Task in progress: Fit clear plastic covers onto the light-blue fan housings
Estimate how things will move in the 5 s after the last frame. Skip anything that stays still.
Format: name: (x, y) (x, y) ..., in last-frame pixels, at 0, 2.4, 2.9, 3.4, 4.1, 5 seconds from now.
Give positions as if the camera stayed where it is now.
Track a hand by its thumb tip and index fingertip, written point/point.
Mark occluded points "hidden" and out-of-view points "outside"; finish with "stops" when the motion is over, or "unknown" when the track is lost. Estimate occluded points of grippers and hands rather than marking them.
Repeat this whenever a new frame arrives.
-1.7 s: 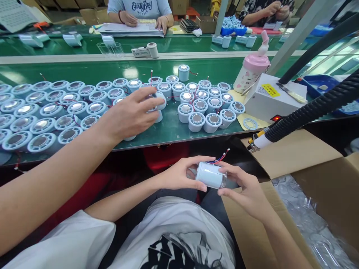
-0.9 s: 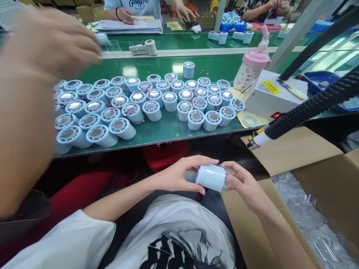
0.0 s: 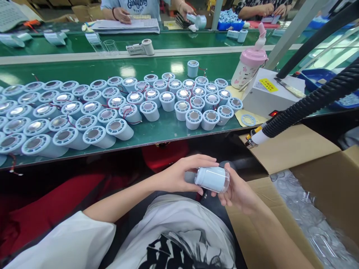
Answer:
light-blue fan housing: (211, 179) (163, 45) (161, 60) stops
clear plastic cover: (215, 179) (164, 49) (162, 63) stops
light-blue fan housing: (149, 111) (149, 111) (142, 111) (179, 145) (197, 165) (207, 173)
clear plastic cover: hidden hidden hidden (242, 184) (208, 173) (213, 175)
left hand: (205, 198)/(221, 168) (187, 55)/(183, 57) (155, 116)/(139, 118) (177, 135)/(184, 142) (206, 173)/(206, 158) (205, 192)/(215, 157)

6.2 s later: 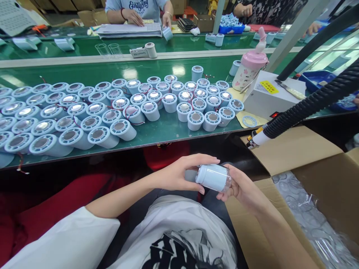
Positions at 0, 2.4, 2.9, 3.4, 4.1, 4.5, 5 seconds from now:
light-blue fan housing: (212, 177) (201, 73) stops
clear plastic cover: (217, 179) (182, 67) stops
light-blue fan housing: (150, 111) (150, 111) (147, 118) (184, 148) (204, 171) (209, 173) (211, 174)
left hand: (207, 195)/(221, 163) (152, 64)/(151, 63) (93, 79)/(107, 87) (185, 139)/(185, 143) (211, 191)/(215, 159) (208, 191)/(219, 163) (209, 191)/(220, 160)

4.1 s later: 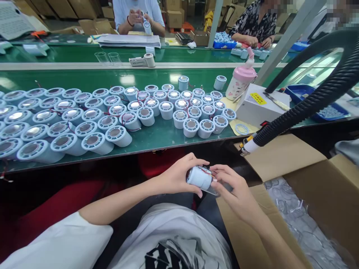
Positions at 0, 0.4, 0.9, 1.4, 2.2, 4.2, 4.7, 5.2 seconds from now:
light-blue fan housing: (200, 178) (204, 180) (206, 181) (208, 184) (209, 186) (28, 127) (31, 129) hidden
clear plastic cover: (210, 185) (212, 183) (212, 183) (214, 185) (214, 187) (35, 131) (35, 132) hidden
light-blue fan housing: (118, 136) (118, 136) (118, 136) (118, 136) (118, 136) (118, 136) (132, 154) (149, 177)
left hand: (206, 199)/(210, 167) (203, 199)/(213, 170) (204, 199)/(214, 167) (203, 204)/(217, 170) (202, 206)/(217, 173) (111, 113)/(119, 118) unknown
right hand: (212, 182)/(213, 189) (224, 172)/(222, 187) (215, 196)/(215, 178) (221, 190)/(218, 176) (223, 173)/(215, 183) unknown

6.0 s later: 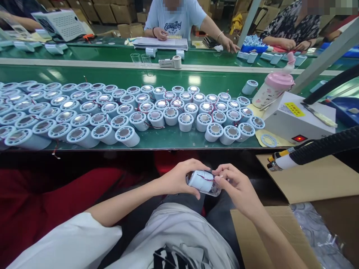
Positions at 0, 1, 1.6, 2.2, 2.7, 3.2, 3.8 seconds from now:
light-blue fan housing: (201, 181) (211, 186) (212, 186) (213, 188) (213, 190) (214, 192) (212, 186)
clear plastic cover: (210, 186) (216, 187) (217, 188) (218, 190) (218, 192) (219, 193) (217, 188)
left hand: (204, 200)/(210, 171) (208, 205)/(219, 170) (208, 207)/(220, 169) (208, 210)/(221, 173) (208, 211)/(222, 175) (206, 214)/(223, 178) (212, 203)/(217, 171)
right hand: (215, 176)/(220, 188) (221, 195)/(221, 179) (222, 196)/(222, 179) (226, 194)/(224, 180) (227, 179)/(222, 184) (224, 173)/(217, 192) (226, 197)/(223, 182)

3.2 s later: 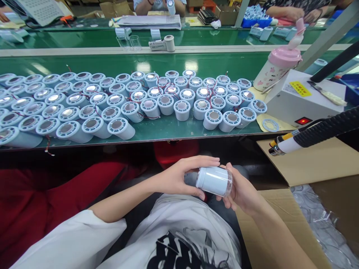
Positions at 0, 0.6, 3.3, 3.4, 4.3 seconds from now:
light-blue fan housing: (213, 180) (211, 175) (183, 62) stops
clear plastic cover: (218, 182) (215, 176) (183, 65) stops
light-blue fan housing: (150, 108) (150, 108) (163, 135) (174, 149) (199, 174)
left hand: (205, 203)/(222, 166) (211, 191)/(215, 160) (167, 140)/(164, 127) (174, 146)/(178, 142) (210, 178)/(212, 170)
right hand: (223, 162)/(217, 180) (225, 184)/(221, 170) unknown

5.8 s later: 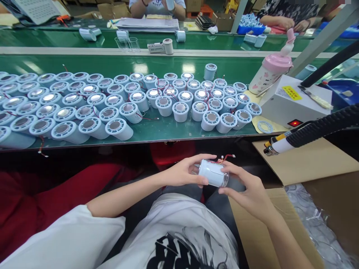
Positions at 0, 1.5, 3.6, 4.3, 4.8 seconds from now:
light-blue fan housing: (211, 173) (214, 179) hidden (193, 64) (193, 64)
clear plastic cover: (217, 175) (220, 181) hidden (193, 68) (193, 68)
light-blue fan housing: hidden (151, 121) (151, 121) (139, 112) (191, 177)
left hand: (210, 187)/(218, 158) (209, 202)/(224, 165) unknown
right hand: (220, 189)/(220, 172) (229, 167)/(220, 177) unknown

